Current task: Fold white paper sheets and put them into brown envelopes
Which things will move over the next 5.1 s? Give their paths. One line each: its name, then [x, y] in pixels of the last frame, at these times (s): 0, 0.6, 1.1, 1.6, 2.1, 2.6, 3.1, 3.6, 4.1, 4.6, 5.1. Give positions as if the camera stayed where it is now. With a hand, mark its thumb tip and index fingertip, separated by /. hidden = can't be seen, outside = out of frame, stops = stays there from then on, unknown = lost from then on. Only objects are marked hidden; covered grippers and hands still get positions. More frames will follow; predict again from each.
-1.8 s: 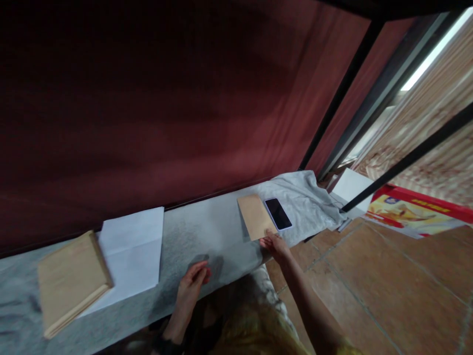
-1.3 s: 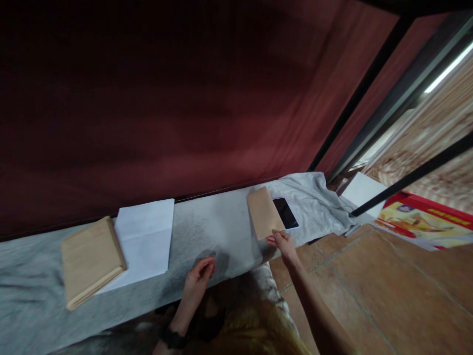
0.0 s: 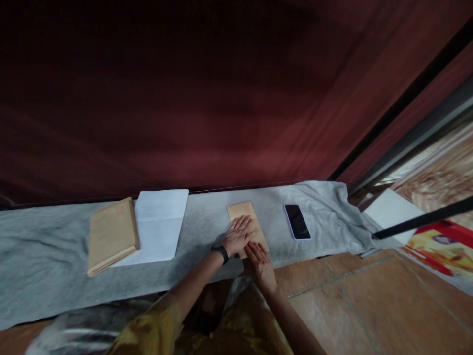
brown envelope: [246, 228] [247, 229] [266, 217] [276, 222] stops
white paper sheet: [157, 225] [157, 225] [157, 225] [157, 225] [157, 225] [157, 225] [156, 224] [165, 229] [215, 237] [223, 229] [222, 229]
left hand: [254, 235]/[256, 223] [253, 228]/[255, 217] [212, 249]/[214, 239] [219, 257]/[221, 244] [219, 257]/[221, 244] [217, 256]/[219, 245] [176, 249]/[171, 240] [179, 251]/[182, 244] [239, 267]/[238, 254] [215, 259]/[208, 244] [216, 252]/[213, 236]
right hand: [251, 260]/[244, 246] [252, 260]/[244, 246] [286, 232]/[279, 234] [286, 239]/[286, 247] [286, 242]/[283, 250] [280, 249]/[277, 244] [250, 257]/[246, 248] [244, 256]/[241, 247] [236, 239]/[235, 240] [245, 230]/[244, 221] [224, 244]/[225, 230]

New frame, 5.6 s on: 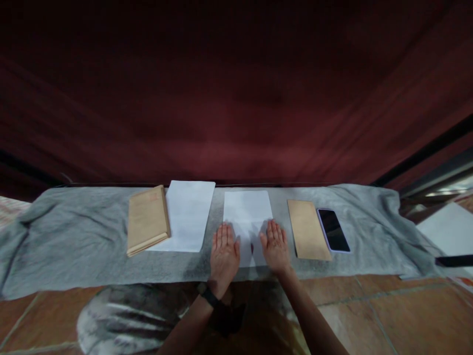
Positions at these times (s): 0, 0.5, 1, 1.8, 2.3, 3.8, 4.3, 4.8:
left hand: [237, 241]/[232, 224] [242, 211]/[238, 199] [239, 209]/[230, 198] [239, 209]/[230, 198] [239, 209]/[229, 198] [247, 246]/[242, 229] [244, 247]/[241, 230] [243, 246]/[240, 230]
right hand: [260, 235]/[266, 220] [246, 207]/[249, 197] [254, 200]/[260, 190] [263, 201]/[269, 192] [254, 228]/[259, 214] [258, 229]/[262, 215] [251, 246]/[254, 230] [251, 246]/[255, 230]

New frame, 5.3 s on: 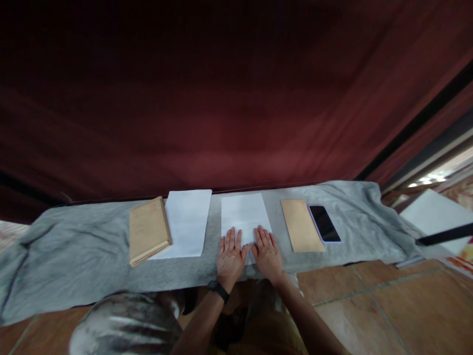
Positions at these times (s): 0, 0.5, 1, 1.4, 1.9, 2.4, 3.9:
left hand: [244, 248]/[240, 232] [238, 245]/[234, 230] [235, 237]/[230, 226] [243, 217]/[239, 207] [235, 215]/[227, 205] [240, 213]/[240, 202] [248, 216]/[244, 205]
right hand: [253, 246]/[256, 230] [255, 241]/[258, 226] [262, 233]/[269, 220] [247, 215]/[247, 205] [246, 209]/[249, 199] [244, 211]/[241, 201] [253, 242]/[252, 227]

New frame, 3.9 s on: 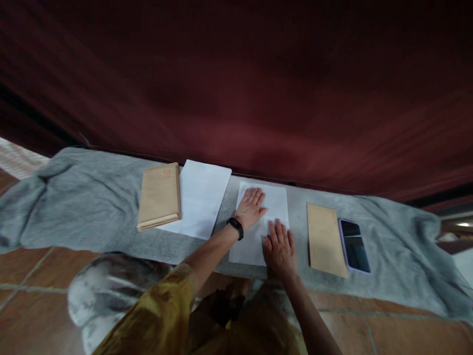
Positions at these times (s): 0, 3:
left hand: [267, 210]/[265, 196] [248, 252]/[247, 230]

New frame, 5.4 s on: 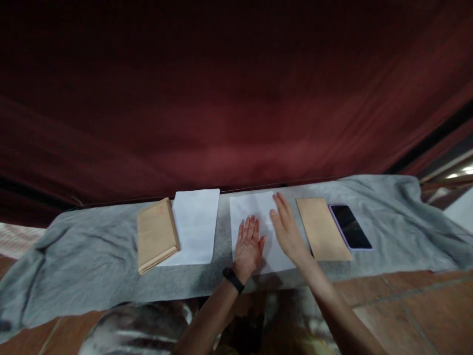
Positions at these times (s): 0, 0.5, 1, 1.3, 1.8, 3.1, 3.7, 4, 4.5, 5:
white paper sheet: [259, 230] [259, 230] [259, 230] [259, 230] [259, 230] [256, 232] [253, 250] [253, 242] stops
left hand: [260, 239]/[257, 221] [249, 224]/[246, 210] [253, 210]/[249, 199] [242, 217]/[238, 204] [242, 224]/[235, 212] [234, 275]/[245, 265] [221, 273]/[224, 264] [228, 260]/[222, 242] [227, 256]/[225, 237] [247, 250]/[249, 232]
right hand: [263, 216]/[264, 202] [254, 209]/[257, 198] [264, 207]/[270, 195] [264, 206]/[270, 194] [265, 242]/[271, 224] [294, 273]/[282, 252] [286, 261]/[280, 255] [283, 248]/[281, 248] [281, 247]/[282, 245] [249, 244]/[247, 231]

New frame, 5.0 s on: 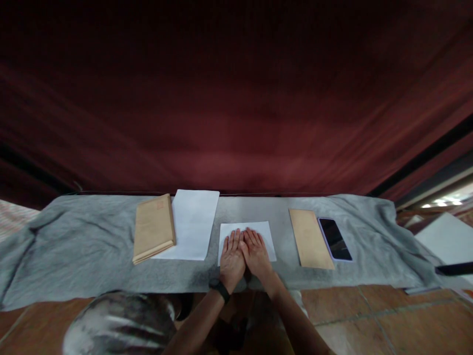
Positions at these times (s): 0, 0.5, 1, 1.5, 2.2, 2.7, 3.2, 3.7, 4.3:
left hand: [240, 251]/[244, 234] [240, 244]/[234, 229] [240, 239]/[235, 225] [236, 240]/[236, 225] [238, 235]/[227, 223] [249, 255]/[249, 240] [241, 257]/[245, 241] [238, 261]/[231, 243] [249, 266]/[252, 251]
right hand: [244, 245]/[242, 233] [259, 241]/[262, 227] [259, 240]/[264, 226] [240, 237]/[243, 225] [261, 234]/[266, 222] [261, 234]/[266, 222] [248, 247]/[251, 235] [262, 253]/[268, 238] [262, 254]/[268, 238]

